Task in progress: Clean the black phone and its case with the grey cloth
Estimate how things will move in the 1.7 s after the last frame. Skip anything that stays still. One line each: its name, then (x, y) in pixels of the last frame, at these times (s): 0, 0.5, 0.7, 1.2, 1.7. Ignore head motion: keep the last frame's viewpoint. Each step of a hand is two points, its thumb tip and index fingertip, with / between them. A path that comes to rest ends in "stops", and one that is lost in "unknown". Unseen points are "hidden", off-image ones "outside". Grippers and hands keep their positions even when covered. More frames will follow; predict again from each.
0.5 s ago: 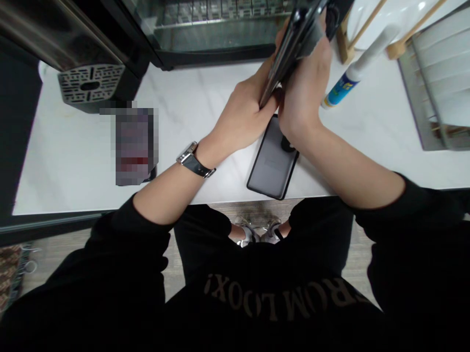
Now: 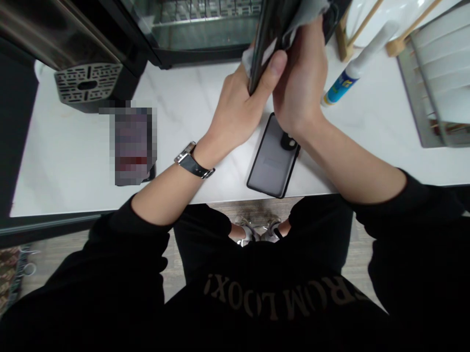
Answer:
black phone: (269, 37) (285, 45) (274, 45) (277, 47) (287, 49)
left hand: (271, 73)/(279, 29) (273, 94)/(287, 5) (264, 89)/outside (267, 91)/(278, 7) (272, 96)/(286, 14)

